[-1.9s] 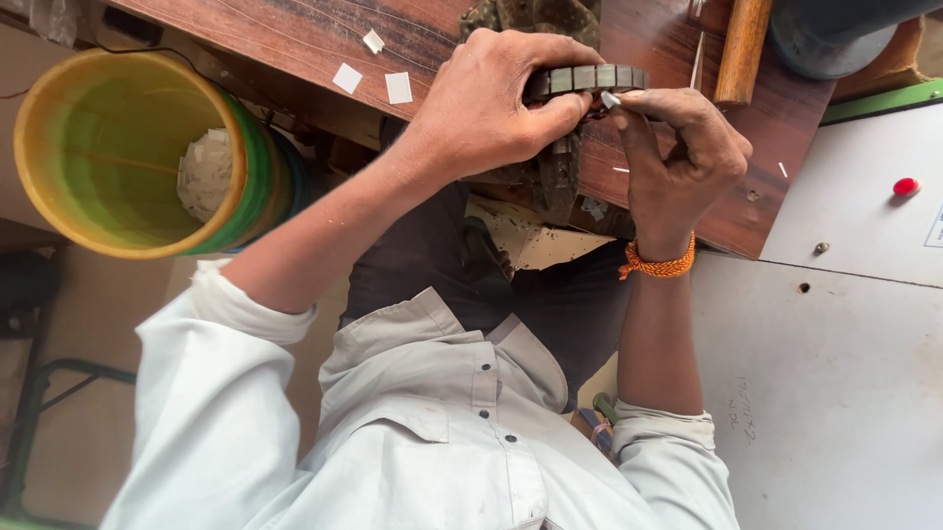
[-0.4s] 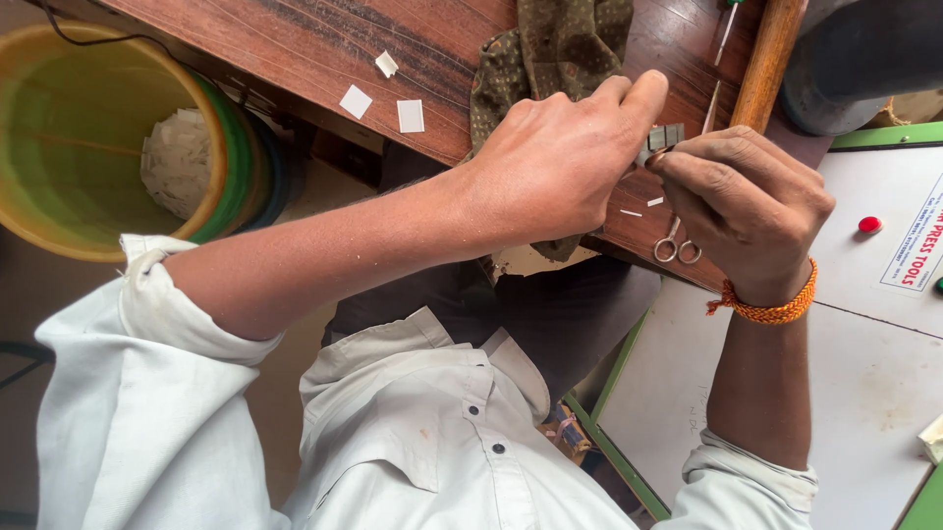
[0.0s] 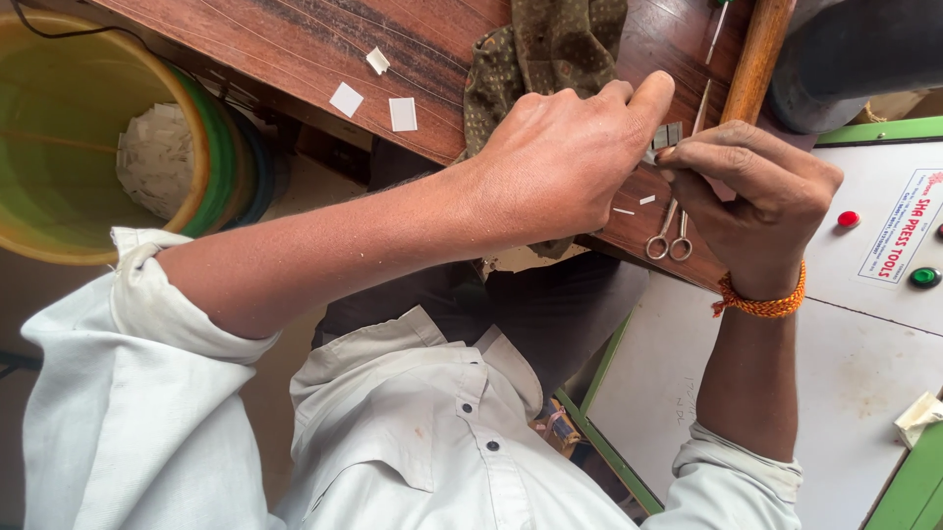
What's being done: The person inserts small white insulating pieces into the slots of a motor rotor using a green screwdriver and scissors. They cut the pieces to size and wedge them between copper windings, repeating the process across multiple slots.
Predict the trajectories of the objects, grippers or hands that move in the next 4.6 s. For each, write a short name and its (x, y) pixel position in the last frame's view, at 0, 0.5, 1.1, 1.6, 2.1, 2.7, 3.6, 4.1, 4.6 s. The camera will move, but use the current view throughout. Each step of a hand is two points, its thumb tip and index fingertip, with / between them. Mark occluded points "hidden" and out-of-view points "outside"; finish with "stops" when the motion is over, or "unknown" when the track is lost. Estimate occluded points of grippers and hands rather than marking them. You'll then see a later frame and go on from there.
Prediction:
round motor rotor with copper windings: (657, 140) (662, 140) (677, 131) (675, 97) (675, 105) (594, 198) (564, 206) (557, 193) (560, 195)
left hand: (605, 166)/(637, 106) (625, 172)/(642, 112) (640, 179)/(648, 107) (635, 159)/(645, 75) (621, 182)/(640, 79) (579, 220)/(595, 164) (549, 229)/(555, 182) (551, 215)/(543, 176) (552, 223)/(554, 175)
right hand: (667, 154)/(675, 147) (665, 157)/(674, 157) (672, 170)/(671, 156) (663, 126)/(665, 120) (666, 134)/(663, 127) (584, 229)/(631, 165) (563, 218)/(596, 185) (559, 202)/(593, 181) (575, 207)/(622, 160)

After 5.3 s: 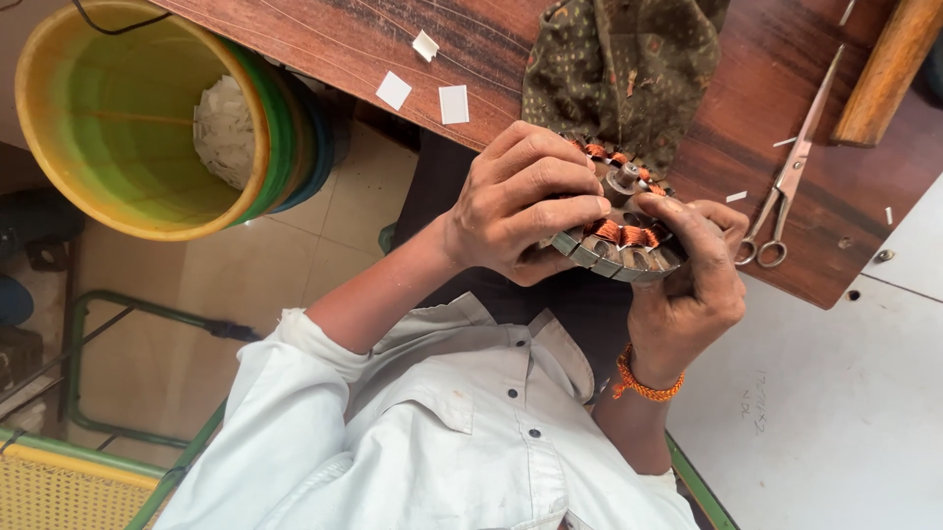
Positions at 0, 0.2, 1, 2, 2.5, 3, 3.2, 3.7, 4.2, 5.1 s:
round motor rotor with copper windings: (616, 213) (619, 209) (615, 197) (639, 181) (614, 129) (620, 133) (620, 135) (627, 135) (627, 133) (640, 133)
green-handled screwdriver: outside outside outside outside (840, 104) (799, 249) (772, 248) (754, 238) (776, 222) (762, 226)
left hand: (603, 254)/(605, 207) (612, 244)/(599, 201) (597, 234)/(630, 213) (593, 209)/(651, 182) (572, 191)/(620, 154) (611, 189)/(634, 151) (609, 184)/(635, 149) (620, 185)/(676, 152) (615, 182)/(671, 146) (627, 184)/(688, 143)
right hand: (617, 234)/(661, 206) (629, 227)/(659, 212) (615, 218)/(648, 204) (761, 197)/(766, 141) outside (776, 248)/(828, 234) (741, 238)/(790, 227) (715, 215)/(766, 208) (745, 214)/(770, 175) (721, 195)/(758, 188)

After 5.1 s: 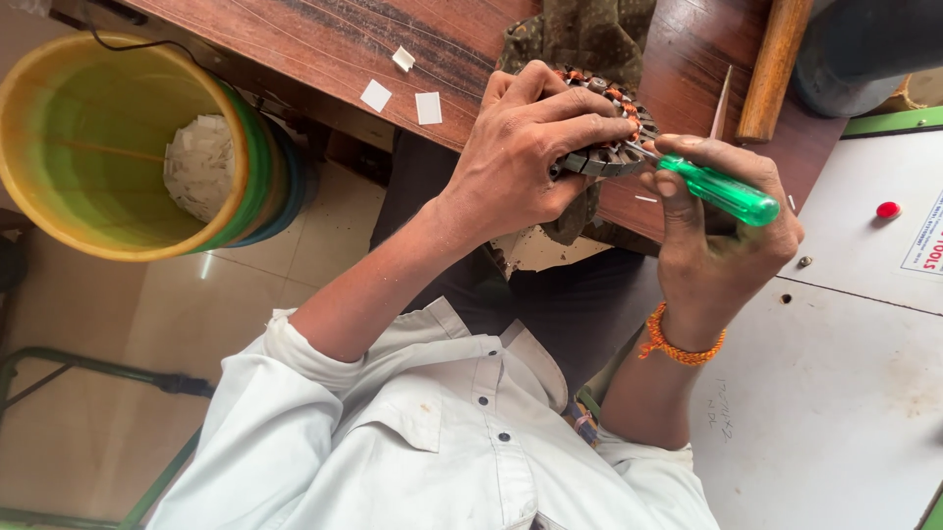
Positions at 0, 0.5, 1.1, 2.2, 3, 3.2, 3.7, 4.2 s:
round motor rotor with copper windings: (589, 124) (589, 122) (580, 126) (571, 117) (580, 117) (584, 112) (594, 119) (618, 110)
green-handled screwdriver: (695, 177) (685, 183) (719, 174) (784, 258) (776, 276) (760, 263) (754, 273) (794, 253)
left hand: (583, 172)/(629, 126) (594, 168)/(629, 125) (574, 174)/(621, 126) (564, 159)/(593, 122) (575, 154)/(589, 105) (574, 154)/(583, 118) (563, 123)/(611, 89) (606, 120)/(630, 82)
right hand: (660, 157)/(688, 150) (651, 168)/(671, 161) (696, 161)/(698, 138) (778, 251)/(764, 235) (782, 270)/(767, 253) (766, 260)/(755, 244) (766, 272)/(753, 245) (785, 245)/(776, 214)

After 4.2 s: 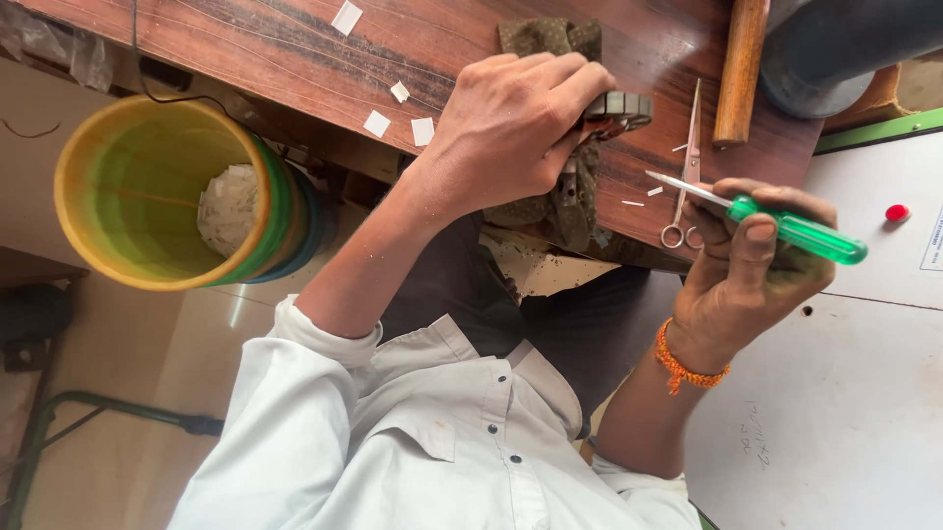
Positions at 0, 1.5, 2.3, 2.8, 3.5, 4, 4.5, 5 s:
round motor rotor with copper windings: (592, 113) (561, 98) (554, 138) (556, 143) (561, 108) (554, 114) (539, 128) (550, 139)
green-handled screwdriver: (762, 218) (696, 129) (686, 161) (673, 156) (635, 158) outside stops
left hand: (583, 124)/(599, 86) (564, 115)/(568, 59) (551, 157)/(571, 103) (557, 161)/(599, 97) (575, 127)/(575, 80) (566, 152)/(580, 69) (530, 148)/(559, 44) (539, 160)/(558, 94)
right hand: (763, 221)/(755, 197) (677, 151)/(708, 108) (669, 176)/(701, 143) (630, 150)/(671, 125) (600, 151)/(626, 140) (676, 66)/(691, 42) (574, 146)/(581, 100) (572, 159)/(564, 119)

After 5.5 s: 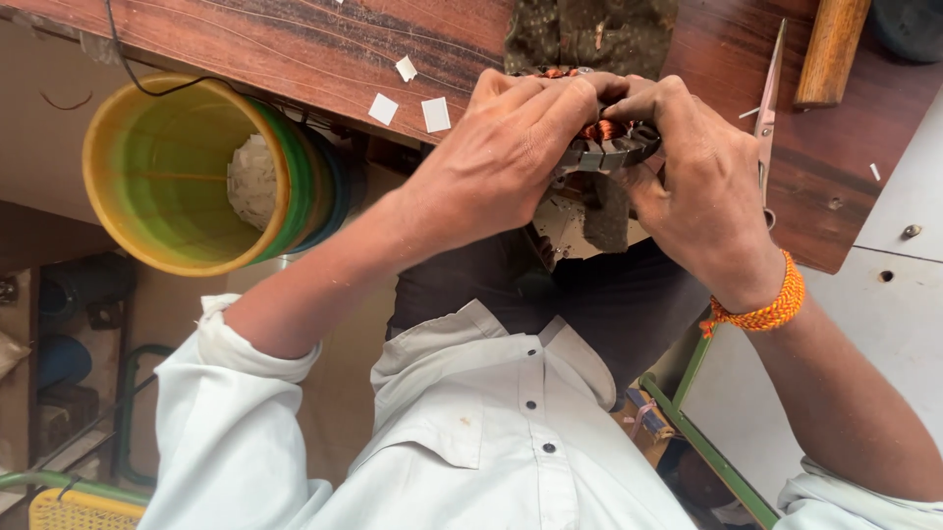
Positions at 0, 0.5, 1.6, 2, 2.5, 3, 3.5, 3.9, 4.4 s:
round motor rotor with copper windings: (589, 132) (604, 50) (594, 29) (586, 33) (608, 33) (635, 32) (659, 36) (659, 48) (658, 56)
green-handled screwdriver: outside outside outside outside outside outside (939, 85) (856, 31) (895, 61)
left hand: (564, 139)/(605, 89) (608, 76)/(597, 24) (570, 88)/(603, 43) (589, 65)/outside (605, 63)/outside (626, 32)/outside (637, 35)/(632, 0) (635, 42)/outside (639, 38)/(639, 9)
right hand: (619, 148)/(631, 108) (620, 73)/(629, 17) (609, 57)/outside (614, 68)/outside outside outside (917, 125)/outside (800, 67)/outside (820, 102)/outside

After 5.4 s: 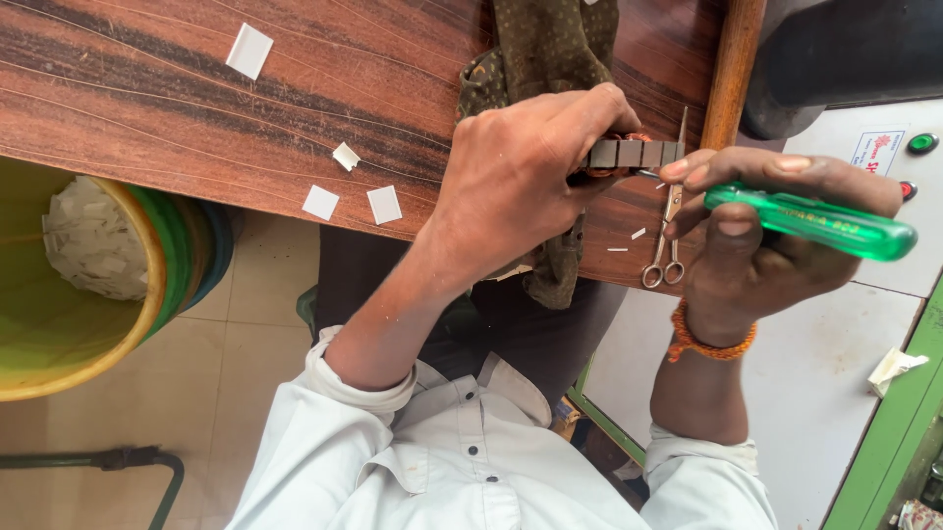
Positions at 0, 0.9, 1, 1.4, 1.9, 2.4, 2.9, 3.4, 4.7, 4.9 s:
round motor rotor with copper windings: (613, 155) (608, 157) (607, 156) (602, 159) (596, 162) (593, 151) (584, 166) (566, 159) (571, 179) (568, 179)
green-handled screwdriver: (774, 211) (837, 205) (808, 206) (776, 196) (742, 256) (686, 261) (657, 145) stops
left hand: (626, 161)/(618, 124) (622, 166)/(620, 128) (621, 168)/(620, 130) (616, 171)/(617, 130) (602, 183)/(632, 126) (612, 173)/(638, 123) (590, 172)/(626, 149) (567, 165)/(632, 151) (521, 177)/(551, 167) (516, 174)/(548, 166)
right hand: (733, 219)/(792, 175) (810, 222)/(831, 179) (781, 221)/(799, 176) (747, 204)/(760, 162) (708, 245)/(724, 214) (649, 244)/(681, 217) (641, 122)/(646, 113) (626, 222)/(645, 151) (600, 233)/(605, 170) (587, 225)/(605, 175)

